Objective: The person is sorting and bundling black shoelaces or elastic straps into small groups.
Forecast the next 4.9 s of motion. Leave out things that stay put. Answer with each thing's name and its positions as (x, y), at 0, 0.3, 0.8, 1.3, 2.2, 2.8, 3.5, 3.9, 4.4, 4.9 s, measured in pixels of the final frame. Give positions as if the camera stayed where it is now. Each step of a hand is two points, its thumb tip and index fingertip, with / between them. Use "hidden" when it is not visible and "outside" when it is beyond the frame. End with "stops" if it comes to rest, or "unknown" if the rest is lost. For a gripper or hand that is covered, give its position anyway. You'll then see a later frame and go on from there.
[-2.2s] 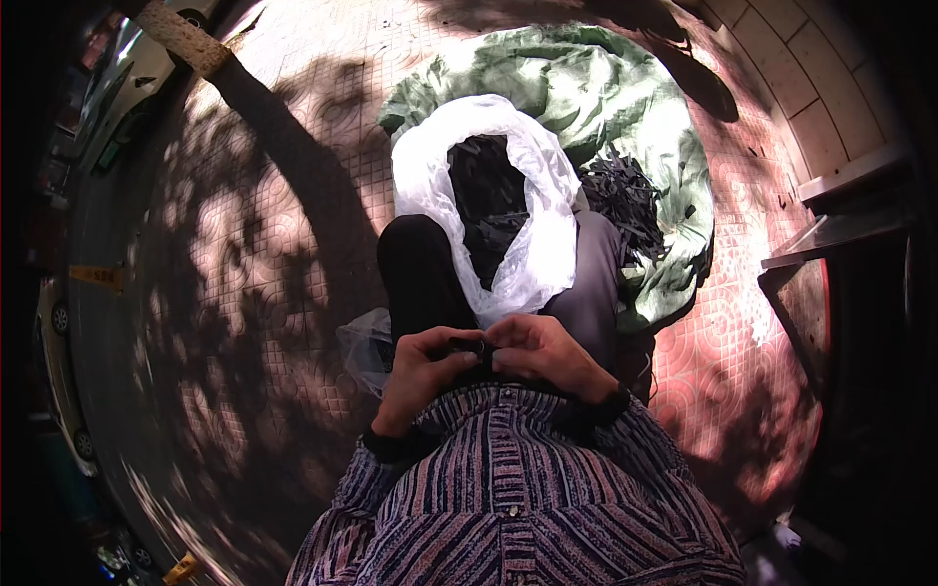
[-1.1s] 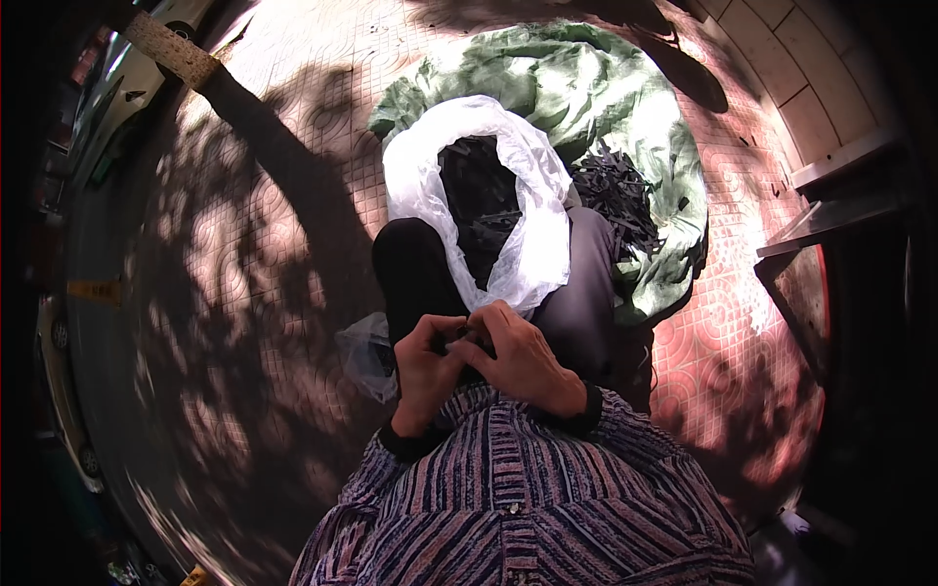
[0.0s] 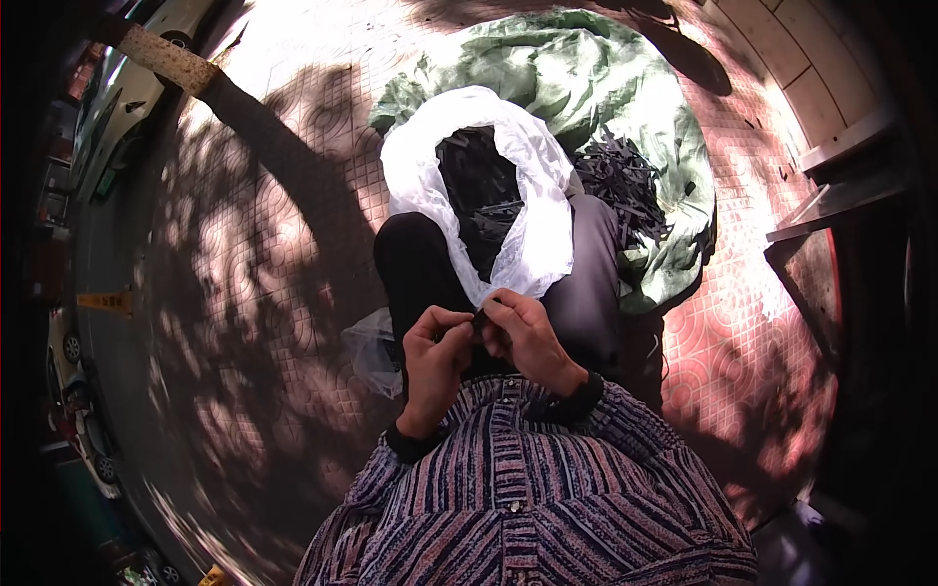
black elastic strap: (479, 321) (478, 319) (481, 317) (482, 327) (488, 325) (475, 329) (491, 335) (489, 344) (483, 313) hidden
left hand: (465, 324)/(464, 320) (464, 325)/(464, 321) (467, 324)/(465, 321) (473, 329)/(472, 329) (459, 326)/(465, 320) (472, 339)/(472, 320) (490, 341)/(488, 330) (492, 348)/(490, 332) (486, 317)/(491, 319) (451, 323)/(466, 320)
right hand: (490, 302)/(480, 316) (489, 302)/(479, 315) (492, 301)/(482, 314) (488, 314)/(490, 317) (489, 335)/(487, 308) (490, 331)/(487, 329) (498, 327)/(500, 318) (490, 336)/(499, 355) (495, 308)/(504, 331) (490, 215)/(482, 205)

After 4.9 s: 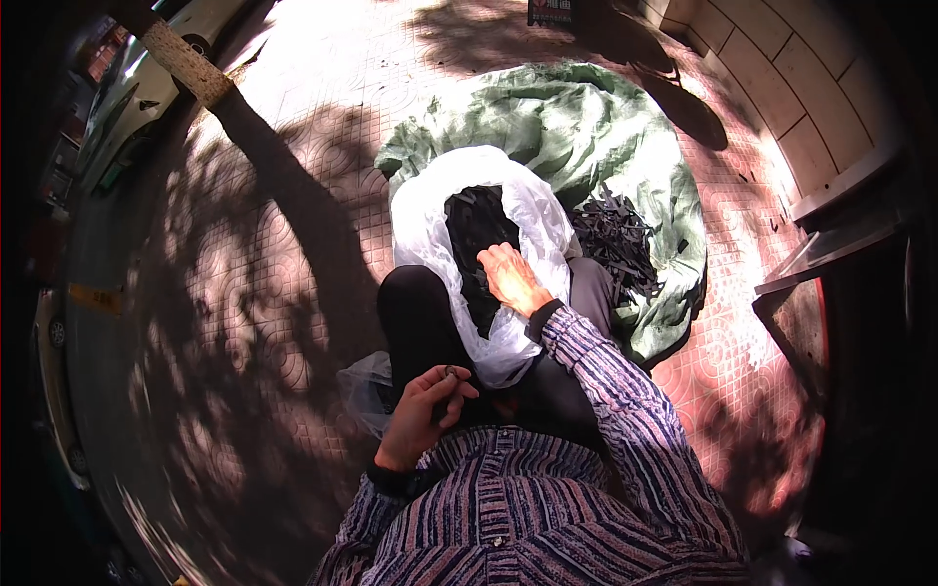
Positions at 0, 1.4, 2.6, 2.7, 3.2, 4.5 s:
black elastic strap: hidden (495, 374) (480, 395) (479, 395) (487, 401) (479, 371)
left hand: (451, 377)/(465, 374) (468, 370)/(478, 355) (481, 405)/(482, 386) (479, 405)/(481, 386) (490, 410)/(487, 392) (471, 374)/(472, 364)
right hand: (490, 272)/(483, 262) (519, 383)/(500, 369) (494, 400)/(491, 400) (495, 401)/(491, 401) (502, 401)/(493, 402) (486, 353)/(481, 368)

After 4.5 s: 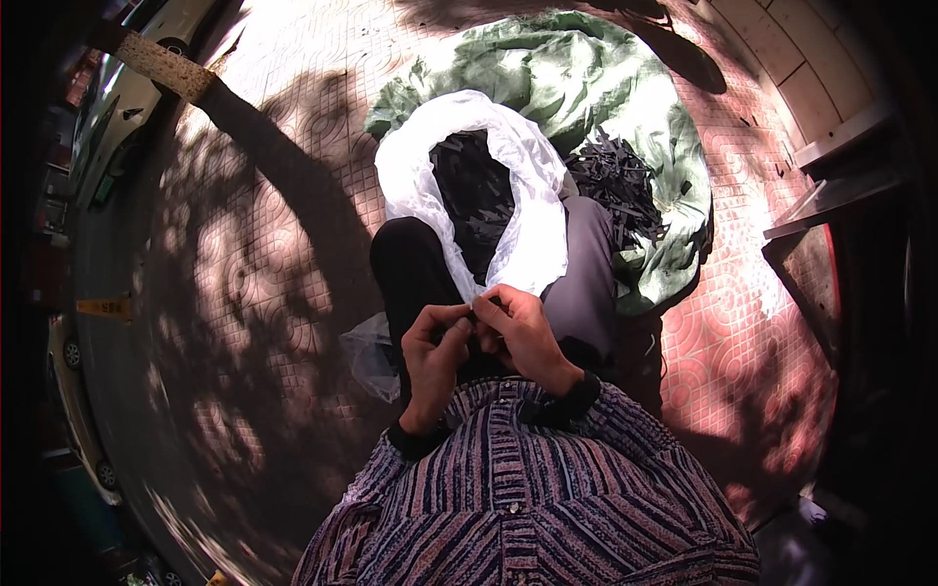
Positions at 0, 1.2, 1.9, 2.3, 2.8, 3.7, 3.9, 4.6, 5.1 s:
black elastic strap: (473, 318) (474, 328) (467, 325) (485, 329) (480, 339) (484, 328) (483, 320) (490, 323) (500, 338)
left hand: (466, 323)/(466, 312) (472, 328)/(472, 324) (439, 320)/(455, 312) (454, 332)/(473, 318) (477, 342)/(476, 320) (499, 341)/(495, 330) (497, 341)/(492, 329) (498, 340)/(494, 329) (503, 346)/(502, 331)
right hand: (479, 298)/(476, 316) (475, 310)/(478, 325) (482, 346)/(459, 318) (484, 340)/(484, 298) (495, 330)/(484, 309) (501, 313)/(492, 317) (495, 313)/(484, 321) (495, 320)/(486, 322) (504, 329)/(505, 321)

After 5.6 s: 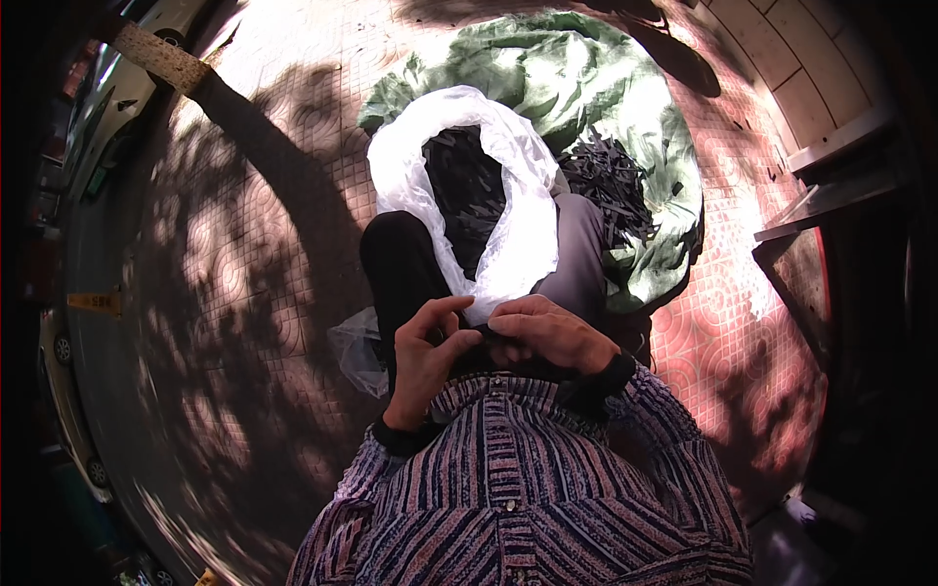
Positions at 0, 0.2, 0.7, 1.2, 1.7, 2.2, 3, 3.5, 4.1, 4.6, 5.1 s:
black elastic strap: hidden hidden hidden hidden hidden (469, 198) (478, 311) (473, 318) (471, 335) (471, 316) (475, 304)
left hand: (471, 330)/(466, 311) (455, 319)/(470, 320) (463, 318)/(469, 329) (453, 312)/(460, 306) (411, 313)/(433, 304) (425, 306)/(431, 288) (448, 304)/(459, 295) (454, 311)/(462, 302) (463, 342)/(463, 321) (473, 324)/(467, 311) (473, 317)/(465, 310)
right hand: (491, 324)/(492, 347) (483, 318)/(485, 339) (483, 329)/(491, 338) (597, 220)/(600, 195) (473, 195)/(475, 183) (469, 197)/(475, 188) (491, 326)/(487, 308) (483, 336)/(477, 319) (485, 341)/(478, 336) (474, 318)/(482, 301) (476, 295)/(484, 313)

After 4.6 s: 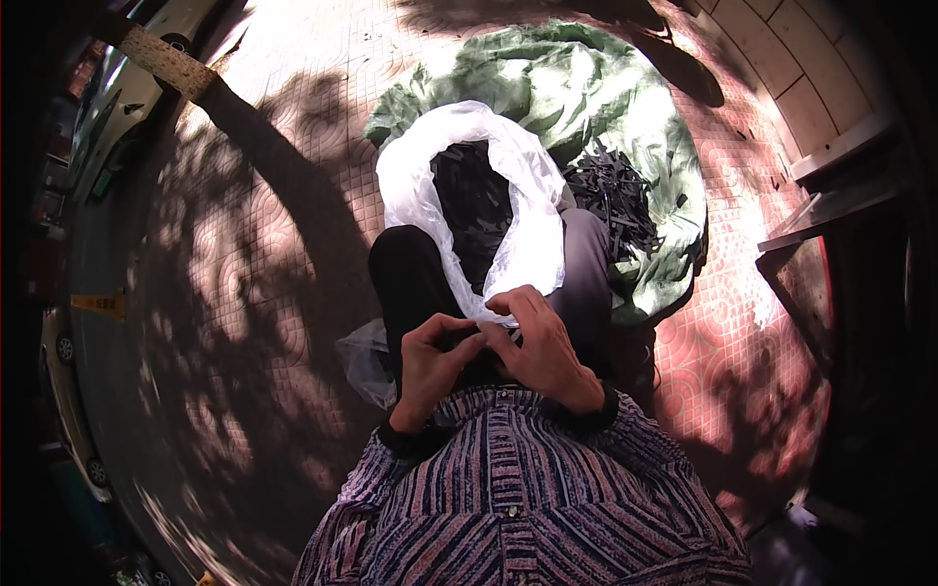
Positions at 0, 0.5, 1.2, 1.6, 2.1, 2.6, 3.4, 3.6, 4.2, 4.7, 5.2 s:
black elastic strap: (481, 331) (484, 319) (480, 323) (480, 326) (478, 333) (474, 331) (479, 331) (492, 334) (473, 333) (493, 340) (493, 350)
left hand: (482, 339)/(477, 326) (483, 332)/(475, 325) (468, 326)/(475, 322) (469, 327)/(474, 323) (473, 329)/(475, 328) (478, 331)/(476, 329) (465, 333)/(473, 324) (467, 341)/(480, 330) (481, 345)/(482, 329) (491, 349)/(489, 337) (492, 353)/(494, 340)
right hand: (483, 333)/(492, 317) (486, 310)/(493, 328) (485, 309)/(482, 326) (486, 307)/(479, 325) (480, 317)/(479, 333) (477, 328)/(481, 322) (482, 343)/(479, 320) (489, 343)/(491, 308) (490, 345)/(471, 317) (497, 324)/(492, 333) (490, 339)/(489, 333)

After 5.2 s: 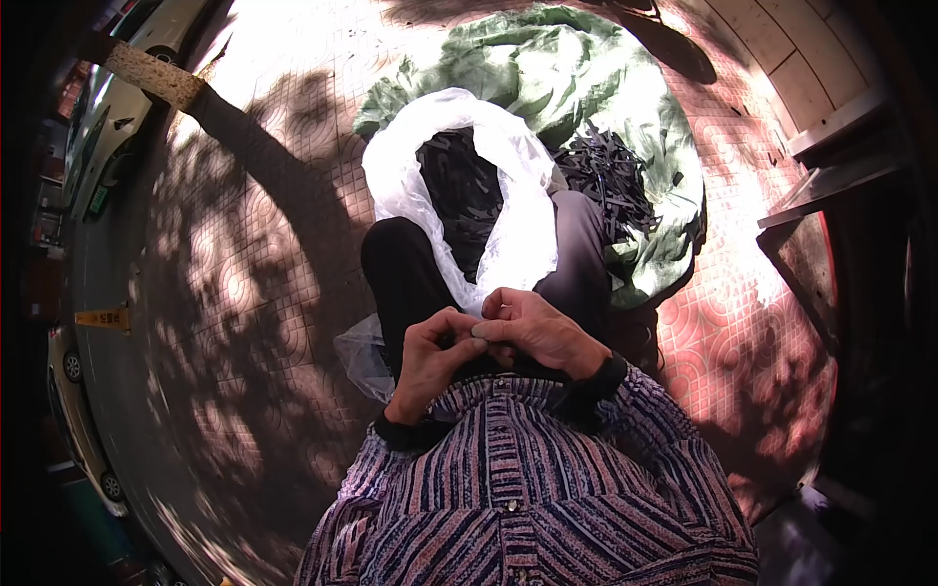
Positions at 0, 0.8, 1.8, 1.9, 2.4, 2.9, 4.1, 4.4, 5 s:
black elastic strap: hidden hidden hidden hidden (484, 233) (500, 304) (478, 340) (474, 341) (475, 309)
left hand: (484, 342)/(486, 329) (455, 318)/(469, 324) (440, 349)/(453, 341) (435, 347)/(446, 336) (438, 305)/(450, 291) (452, 310)/(462, 301) (471, 346)/(469, 330) (474, 347)/(470, 332) (474, 319)/(468, 309)
right hand: (481, 327)/(481, 322) (485, 319)/(495, 340) (467, 213)/(469, 199) (467, 214)/(469, 202) (489, 239)/(490, 224) (512, 320)/(504, 297) (488, 345)/(486, 349) (486, 343)/(483, 350) (477, 300)/(487, 307)

